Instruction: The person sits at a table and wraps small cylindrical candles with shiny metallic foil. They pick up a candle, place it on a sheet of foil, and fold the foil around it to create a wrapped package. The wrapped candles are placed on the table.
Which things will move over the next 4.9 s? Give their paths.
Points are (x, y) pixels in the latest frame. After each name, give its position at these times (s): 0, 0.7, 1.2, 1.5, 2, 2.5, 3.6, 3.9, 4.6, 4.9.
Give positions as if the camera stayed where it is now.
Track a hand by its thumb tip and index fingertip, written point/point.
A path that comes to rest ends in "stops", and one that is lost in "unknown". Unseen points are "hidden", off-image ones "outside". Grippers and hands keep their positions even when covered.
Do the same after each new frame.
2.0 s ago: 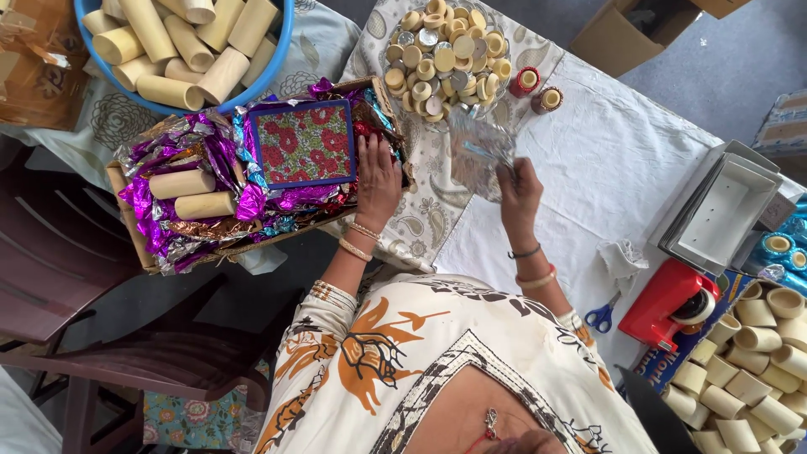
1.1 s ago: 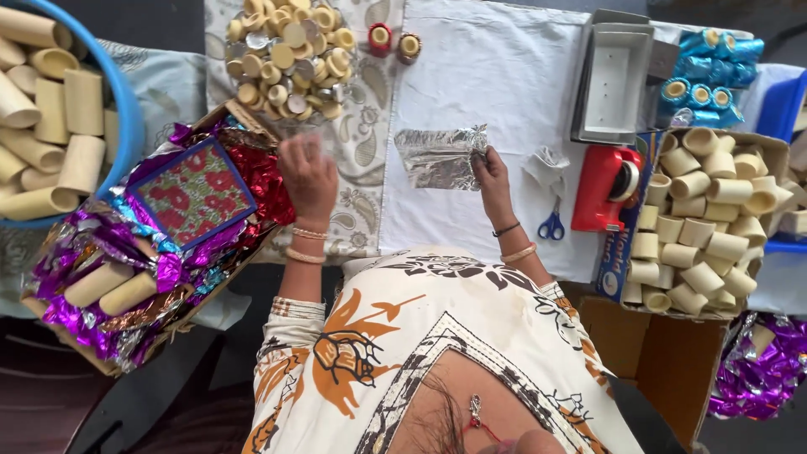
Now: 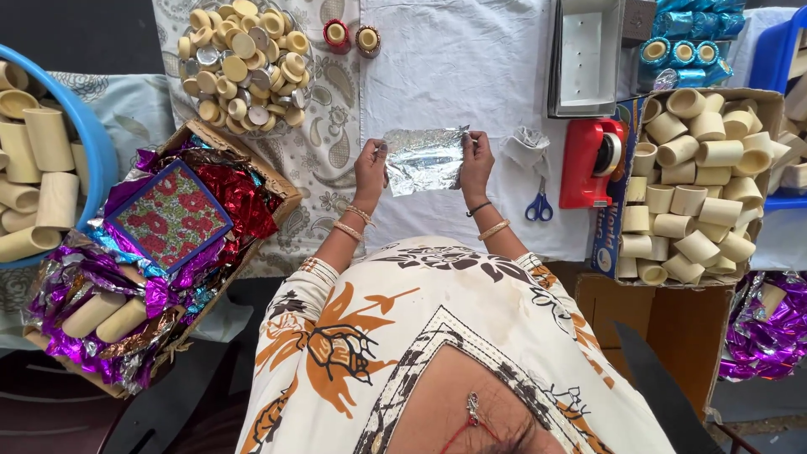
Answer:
blue and silver foil sheet: (425, 160) (424, 175) (424, 165) (422, 160) (388, 177) (419, 154) (417, 122) stops
cream cylindrical candle: hidden hidden hidden (403, 142) (409, 147) (462, 125) (420, 136) stops
left hand: (385, 144)/(385, 149) (428, 153)/(420, 147) (406, 140)/(406, 144) (413, 150)/(410, 141) (362, 163)/(357, 160) (383, 149)/(393, 137) (412, 146)/(412, 140) (409, 175)/(412, 170) (409, 144)/(404, 139) (403, 130)/(397, 126)
right hand: (465, 135)/(463, 139) (438, 144)/(439, 137) (444, 140)/(442, 141) (431, 143)/(429, 145) (410, 164)/(404, 131) (447, 134)/(470, 107) (421, 151)/(422, 129) (420, 154)/(421, 132) (419, 148)/(421, 133) (418, 133)/(425, 127)

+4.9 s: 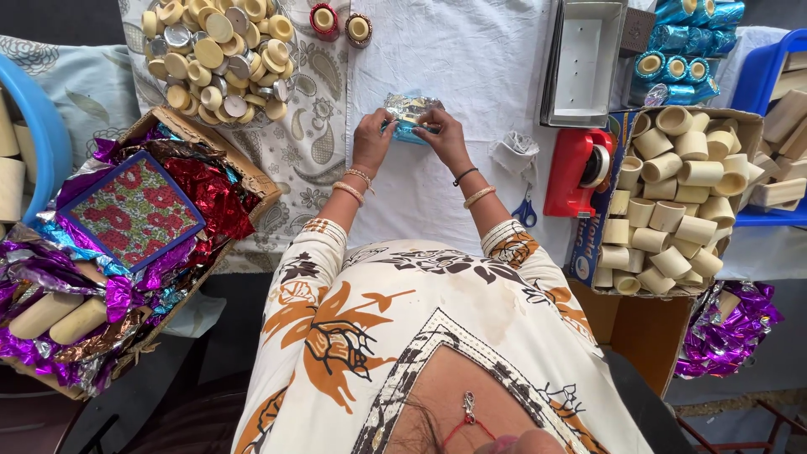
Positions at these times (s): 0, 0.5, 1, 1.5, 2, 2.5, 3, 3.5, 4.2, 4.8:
blue and silver foil sheet: (411, 119) (408, 121) (407, 122) (410, 123) (412, 126) (412, 135) (417, 140) (415, 141) (416, 140) (400, 140)
left hand: (397, 125)/(391, 120) (403, 148)/(411, 135) (403, 148)/(411, 138) (401, 145)/(408, 139) (409, 146)/(413, 132) (408, 139)/(408, 135) (411, 139)/(413, 126) (408, 140)/(406, 140) (402, 144)/(406, 142) (379, 134)/(375, 124)
right hand: (413, 129)/(419, 122) (415, 129)/(418, 123) (418, 132)/(413, 124) (428, 119)/(421, 117) (415, 109)/(412, 89) (417, 128)/(414, 125) (423, 138)/(417, 133) (431, 149)/(420, 141) (440, 142)/(436, 134) (418, 153)/(408, 139)

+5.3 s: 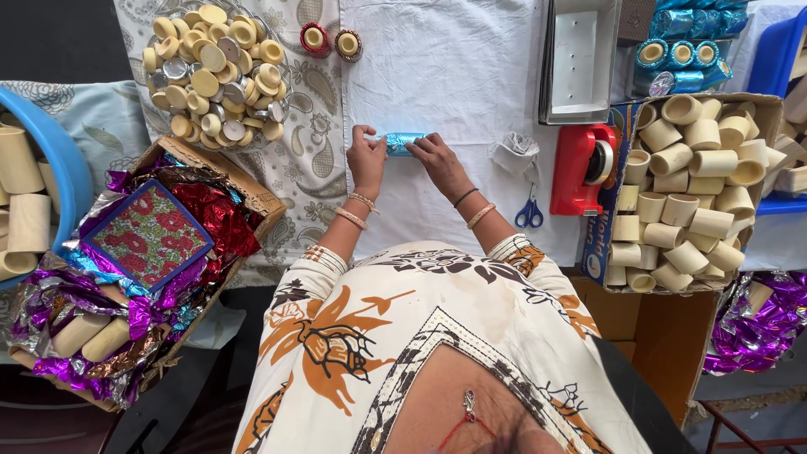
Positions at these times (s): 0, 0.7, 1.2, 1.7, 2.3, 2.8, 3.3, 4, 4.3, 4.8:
left hand: (385, 137)/(374, 133) (393, 147)/(376, 137) (384, 155)/(385, 145) (390, 151)/(392, 146) (379, 129)/(377, 132) (397, 137)/(395, 132) (403, 138)/(402, 135) (405, 158)/(407, 146) (402, 173)/(402, 151) (406, 145)/(408, 131)

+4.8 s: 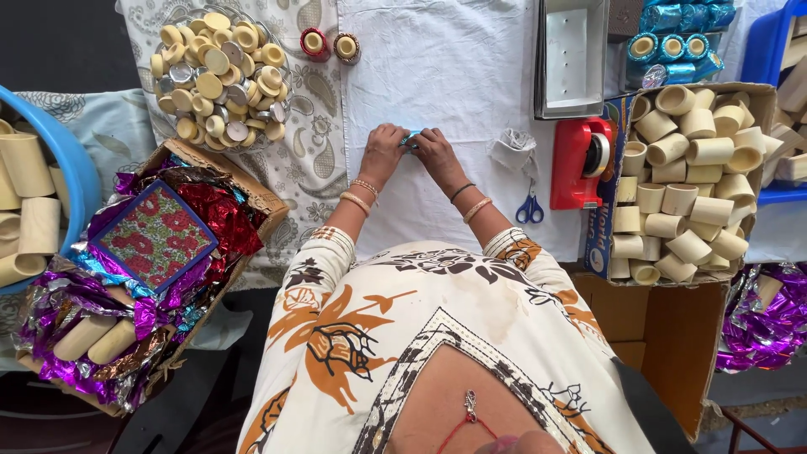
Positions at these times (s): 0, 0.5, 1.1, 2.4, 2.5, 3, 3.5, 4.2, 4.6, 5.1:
left hand: (406, 146)/(407, 132) (414, 159)/(409, 128) (419, 156)/(410, 128) (411, 143)/(411, 134) (410, 143)/(411, 131) (410, 140)/(407, 123) (409, 143)/(403, 123) (411, 142)/(411, 135) (409, 145)/(411, 141) (406, 160)/(411, 148)
right hand: (413, 151)/(409, 142) (452, 149)/(456, 143) (420, 151)/(426, 126) (421, 145)/(430, 133) (422, 143)/(429, 131) (417, 139)/(414, 122) (417, 139)/(412, 128) (419, 140)/(418, 134) (420, 143)/(422, 135) (414, 151)/(417, 137)

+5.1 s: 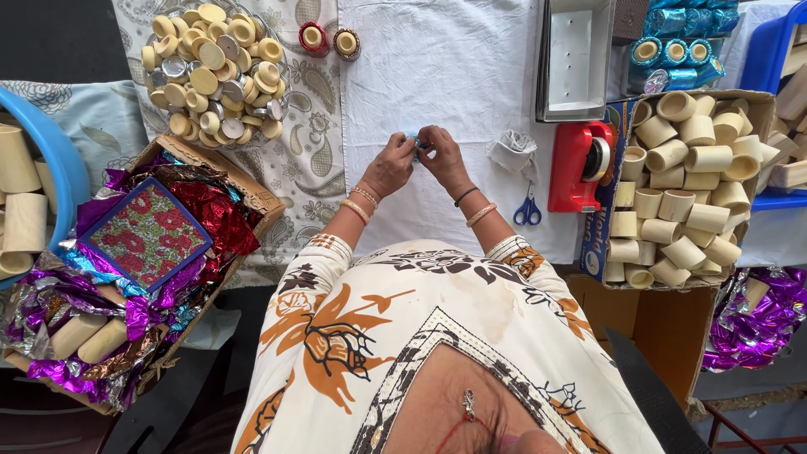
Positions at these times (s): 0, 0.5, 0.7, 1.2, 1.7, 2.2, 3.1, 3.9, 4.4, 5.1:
piece of clear tape: hidden hidden hidden hidden hidden hidden hidden hidden (599, 195) (587, 218)
left hand: (409, 158)/(414, 146) (399, 154)/(409, 136) (403, 164)/(412, 140) (409, 144)/(414, 134) (411, 141)/(415, 135) (409, 153)/(412, 138) (403, 165)/(415, 141) (417, 158)/(425, 145) (413, 154)/(422, 140) (410, 157)/(420, 141)
right hand: (417, 150)/(421, 136) (419, 146)/(412, 137) (419, 145)/(414, 133) (421, 142)/(418, 133) (417, 142)/(415, 135) (419, 159)/(413, 146) (486, 168)/(488, 152) (595, 197)/(600, 200) (603, 203)/(602, 204) (588, 214)/(593, 216)

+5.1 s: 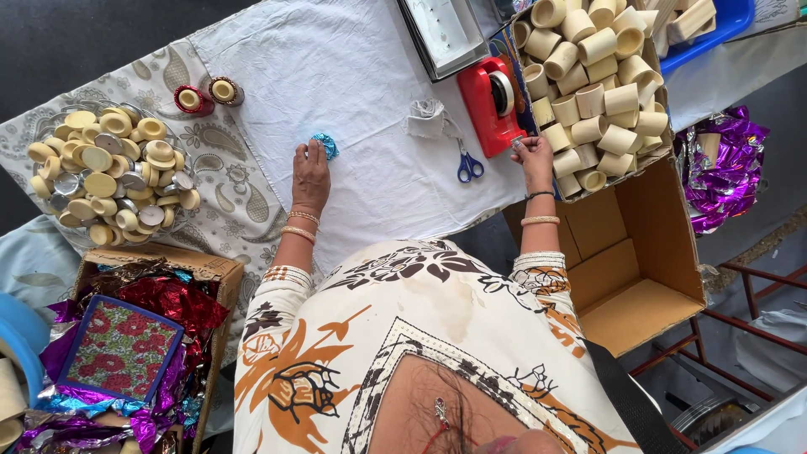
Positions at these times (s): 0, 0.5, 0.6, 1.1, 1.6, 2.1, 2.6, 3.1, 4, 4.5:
blue and silver foil sheet: (324, 146) (322, 145) (323, 144) (320, 140) (320, 136) (318, 139) (318, 135) (312, 138) (322, 119) (322, 125)
cream cylindrical candle: (324, 146) (322, 145) (323, 144) (320, 140) (320, 136) (318, 139) (318, 135) (312, 138) (320, 116) (322, 125)
left hand: (318, 161)/(319, 142) (317, 161)/(318, 141) (318, 161)/(318, 140) (314, 164)/(314, 137) (317, 163)/(314, 138) (318, 162)/(316, 140) (318, 167)/(314, 138) (312, 157)/(300, 129) (325, 133)/(312, 108) (315, 126)/(314, 111)
right hand: (516, 140)/(522, 140) (513, 142)/(521, 139) (514, 143)/(520, 142) (434, 162)/(434, 160) (321, 130)/(318, 128) (320, 134)/(317, 129) (319, 132)/(331, 112) (338, 123)/(335, 117) (327, 136)/(321, 93) (337, 128)/(325, 108)

